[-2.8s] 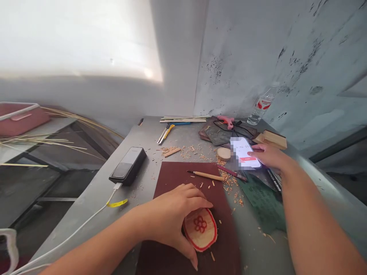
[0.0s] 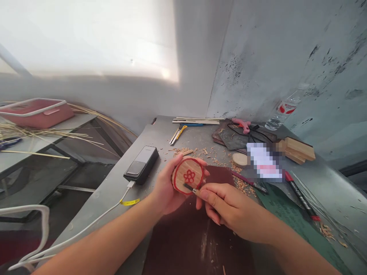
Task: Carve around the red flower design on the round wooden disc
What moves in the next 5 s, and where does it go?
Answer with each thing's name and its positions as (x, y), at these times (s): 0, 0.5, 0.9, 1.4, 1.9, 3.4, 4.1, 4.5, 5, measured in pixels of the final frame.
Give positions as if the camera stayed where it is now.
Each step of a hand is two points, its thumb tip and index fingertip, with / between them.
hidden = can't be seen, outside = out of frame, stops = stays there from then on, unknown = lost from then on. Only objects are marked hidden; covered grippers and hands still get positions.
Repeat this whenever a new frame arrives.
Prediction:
wooden-handled carving knife: (204, 198) (208, 194) (208, 196) (207, 196) (205, 199) (206, 197) (200, 198) (203, 196) (211, 189)
left hand: (183, 152)/(204, 162) (177, 149)/(199, 157) (181, 154)/(205, 163) (180, 154)/(203, 162) (185, 158)/(209, 167) (179, 154)/(204, 162) (182, 156)/(205, 161) (189, 156)/(206, 167) (189, 159)/(203, 158)
right hand: (198, 189)/(199, 212) (204, 185)/(205, 208) (205, 188)/(204, 207) (205, 189)/(205, 208) (200, 193)/(200, 213) (203, 192)/(206, 215) (196, 194)/(200, 216) (197, 192)/(201, 212) (205, 184)/(211, 203)

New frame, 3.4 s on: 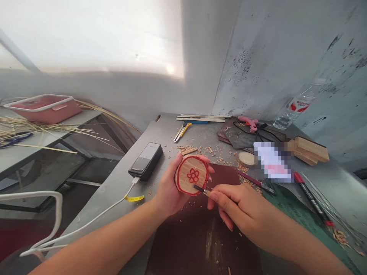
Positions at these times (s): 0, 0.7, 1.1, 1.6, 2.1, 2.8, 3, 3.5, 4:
wooden disc with red flower design: (192, 175) (196, 179) (197, 178) (196, 178) (193, 177) (191, 175) (188, 176) (184, 172) (183, 172)
wooden-handled carving knife: (214, 197) (208, 197) (210, 196) (218, 188) (226, 181) (225, 187) (221, 189) (217, 187) (219, 184)
left hand: (185, 152)/(211, 161) (188, 153)/(212, 160) (196, 154)/(213, 165) (196, 156)/(210, 157) (181, 141)/(214, 164) (189, 154)/(208, 157) (185, 156)/(202, 160) (178, 154)/(196, 155) (176, 154)/(195, 154)
right hand: (210, 191)/(212, 215) (203, 193)/(206, 216) (203, 191)/(207, 211) (212, 183)/(218, 203) (218, 177)/(220, 189) (218, 183)/(226, 202) (215, 184)/(226, 205) (211, 184)/(206, 190) (212, 182)/(206, 185)

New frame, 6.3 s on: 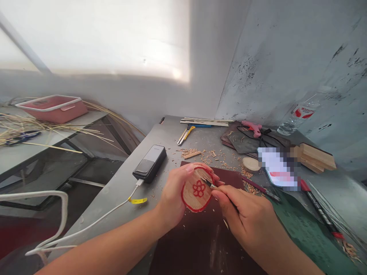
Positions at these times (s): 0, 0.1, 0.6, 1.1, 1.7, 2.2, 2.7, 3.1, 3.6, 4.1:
wooden disc with red flower design: (198, 189) (199, 191) (203, 192) (209, 201) (209, 205) (208, 207) (207, 205) (207, 206) (208, 208) (213, 220)
wooden-handled carving knife: (221, 195) (222, 194) (235, 187) (259, 173) (249, 181) (249, 183) (240, 193) (237, 196) (239, 196) (258, 197)
left hand: (196, 166)/(215, 173) (199, 169)/(216, 176) (201, 168)/(222, 176) (213, 175)/(229, 191) (213, 177)/(226, 196) (215, 180)/(227, 196) (214, 181)/(227, 195) (214, 184)/(226, 198) (214, 185)/(227, 200) (227, 195)/(237, 213)
right hand: (218, 193)/(214, 200) (217, 194)/(213, 197) (226, 184)/(226, 192) (265, 169)/(265, 172) (249, 172)/(254, 171) (249, 175)/(250, 176) (242, 182)/(243, 183) (238, 184)/(238, 185) (241, 186)/(241, 188) (250, 184)/(259, 189)

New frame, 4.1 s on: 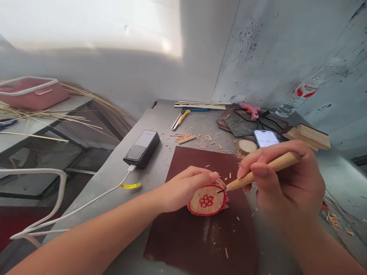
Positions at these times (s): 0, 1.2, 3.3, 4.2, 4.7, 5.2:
wooden disc with red flower design: (206, 200) (183, 162) (207, 195) (204, 195) stops
wooden-handled carving knife: (256, 175) (338, 148) (241, 220) (231, 179) (242, 171) (237, 169)
dark red-brown sheet: (202, 202) (272, 113) (341, 209) stops
plain wooden disc: hidden (230, 233) (225, 229) (210, 216) stops
left hand: (222, 175)/(232, 193) (172, 132)/(200, 144) (220, 168)/(229, 182) (219, 176)/(227, 184) (219, 176)/(223, 184) (217, 176)/(221, 192)
right hand: (247, 162)/(257, 166) (304, 130)/(324, 146) (228, 240)/(223, 218) (241, 145)/(231, 165) (226, 152)/(244, 170) (226, 146)/(233, 164)

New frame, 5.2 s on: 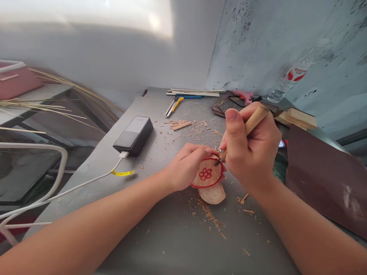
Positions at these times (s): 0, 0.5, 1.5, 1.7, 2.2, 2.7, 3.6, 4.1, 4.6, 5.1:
wooden-handled carving knife: (241, 136) (237, 145) (235, 148) (253, 139) (243, 139) (246, 140) (238, 134) (258, 142) (246, 133) (236, 130)
right hand: (228, 112)/(235, 132) (226, 120)/(235, 141) (224, 121)/(232, 140) (249, 113)/(253, 135) (230, 116)/(237, 139) (236, 116)/(242, 140) (225, 111)/(236, 136) (251, 111)/(250, 145) (239, 105)/(241, 129) (225, 104)/(234, 124)

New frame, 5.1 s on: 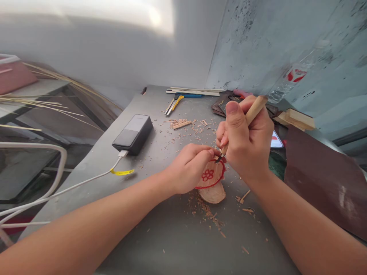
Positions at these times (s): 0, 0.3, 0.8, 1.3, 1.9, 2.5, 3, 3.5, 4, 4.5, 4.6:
wooden-handled carving knife: (239, 131) (238, 131) (236, 131) (231, 138) (237, 138) (241, 134) (221, 141) (238, 138) (231, 138) (237, 137) (238, 137)
left hand: (216, 151)/(223, 168) (215, 152)/(217, 170) (215, 152)/(212, 170) (213, 156)/(209, 170) (213, 153)/(211, 170) (216, 151)/(227, 165) (213, 145)/(219, 169) (214, 145)/(228, 168) (212, 146)/(222, 169) (212, 146)/(226, 165) (212, 146)/(225, 166)
right hand: (228, 104)/(237, 125) (224, 106)/(232, 127) (220, 109)/(230, 128) (208, 122)/(231, 142) (217, 120)/(227, 144) (240, 110)/(236, 132) (219, 117)/(223, 137) (237, 113)/(235, 136) (225, 114)/(229, 138) (233, 115)/(232, 137) (234, 115)/(232, 138)

